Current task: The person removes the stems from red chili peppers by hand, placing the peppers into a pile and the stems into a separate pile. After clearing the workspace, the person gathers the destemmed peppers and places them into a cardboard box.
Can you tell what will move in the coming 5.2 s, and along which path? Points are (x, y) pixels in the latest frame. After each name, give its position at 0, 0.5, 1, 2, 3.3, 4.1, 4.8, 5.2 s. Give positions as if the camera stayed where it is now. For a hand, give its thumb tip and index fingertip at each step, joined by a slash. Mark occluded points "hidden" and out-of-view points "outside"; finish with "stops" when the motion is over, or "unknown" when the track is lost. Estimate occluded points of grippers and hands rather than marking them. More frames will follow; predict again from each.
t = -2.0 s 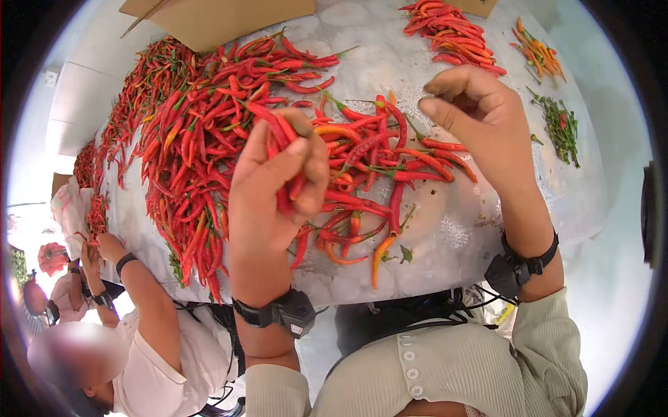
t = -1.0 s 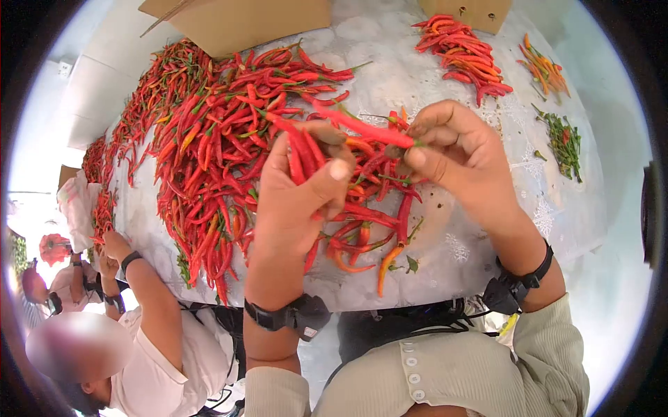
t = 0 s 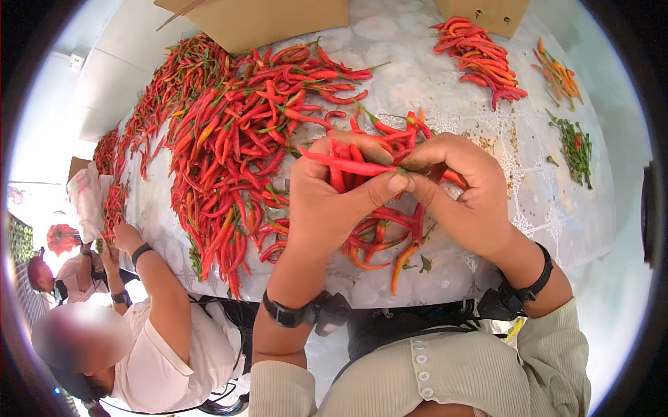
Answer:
bunch of red chili peppers: (342, 167) (349, 169) (353, 167) (363, 173) (375, 173) (408, 198) (400, 197) (401, 201)
long red chili pepper: (352, 165) (356, 153) (356, 154) (366, 168) (386, 176) hidden hidden hidden
left hand: (402, 181)/(378, 154) (401, 177)/(379, 148) (398, 175)/(386, 161) (396, 194)/(390, 170) (400, 189)/(380, 131) (417, 212)/(416, 158) (422, 217)/(416, 177) (425, 219)/(422, 193)
right hand: (408, 184)/(412, 167) (406, 180)/(408, 166) (410, 185)/(414, 172) (416, 193)/(419, 185) (434, 150)/(429, 127) (420, 175)/(423, 174) (422, 172)/(418, 172) (419, 179)/(416, 175)

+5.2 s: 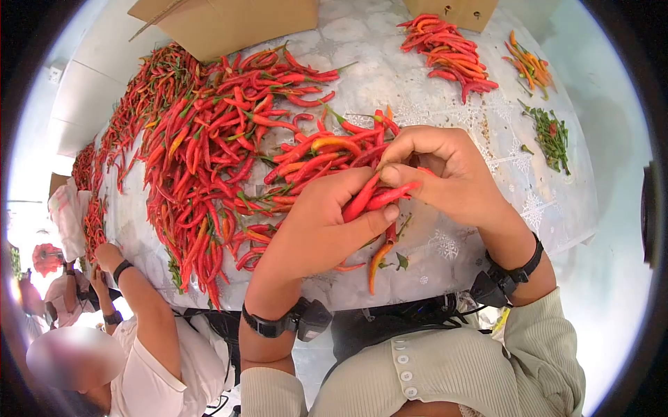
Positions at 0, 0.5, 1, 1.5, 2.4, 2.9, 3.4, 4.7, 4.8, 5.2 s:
bunch of red chili peppers: (371, 199) (378, 212) (323, 168) (272, 135) (306, 151) (280, 151) (302, 167) (246, 181) (235, 173) (221, 165)
curved red chili pepper: (361, 197) (367, 209) (481, 90) (475, 93) (465, 97) stops
red chili pepper: hidden hidden hidden hidden (389, 149) (344, 156) (332, 164) hidden hidden hidden
green chili stem: hidden hidden hidden hidden (443, 153) (378, 156) (376, 163) (507, 109) (513, 107) (513, 107)
left hand: (395, 216)/(392, 190) (397, 233)/(392, 214) (346, 188)/(352, 174) (291, 140)/(305, 136) (345, 157)/(339, 144) (319, 149)/(309, 140) (365, 170)/(351, 147) (228, 136)/(242, 132) (223, 136)/(238, 125) (234, 133)/(246, 135)
right hand: (385, 176)/(383, 173) (390, 190)/(390, 185) (496, 62)/(489, 57) (416, 114)/(416, 101) (386, 165)/(391, 134) (380, 164)/(377, 150) (380, 172)/(379, 158) (451, 92)/(451, 80) (402, 132)/(401, 120) (343, 176)/(326, 163)

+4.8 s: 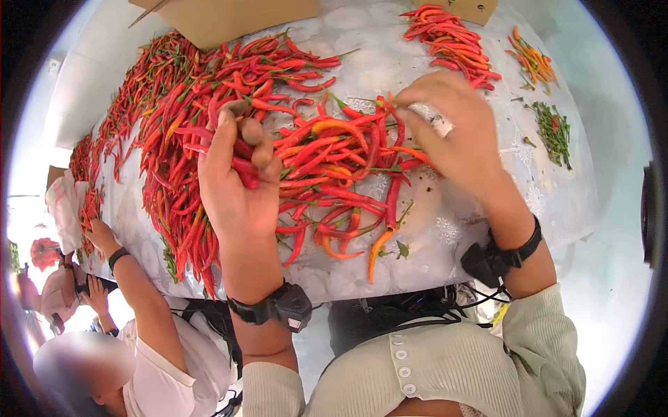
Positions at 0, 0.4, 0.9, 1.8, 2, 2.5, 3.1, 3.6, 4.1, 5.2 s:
bunch of red chili peppers: (232, 154) (218, 145) (250, 132) (283, 139) (283, 139) (293, 144) (294, 142) (298, 141) (254, 142) (262, 133)
red chili pepper: hidden (305, 150) (352, 134) (326, 123) (330, 121) (320, 128) (323, 129) (324, 135) (254, 118) hidden
left hand: (220, 116)/(236, 105) (232, 112)/(244, 114) (276, 112)/(294, 114) (321, 123)/(322, 110) (330, 126)/(325, 102) (353, 137)/(342, 120) (344, 141)/(341, 123) (342, 151)/(346, 128) (267, 133)/(272, 114) (290, 115)/(291, 111)
right hand: (405, 115)/(404, 103) (344, 160)/(327, 146) (387, 115)/(385, 107) (354, 166)/(359, 130) (358, 158)/(359, 130) (367, 154)/(369, 142) (371, 167)/(372, 152) (373, 173)/(374, 159) (494, 63)/(499, 53) (385, 158)/(377, 145)

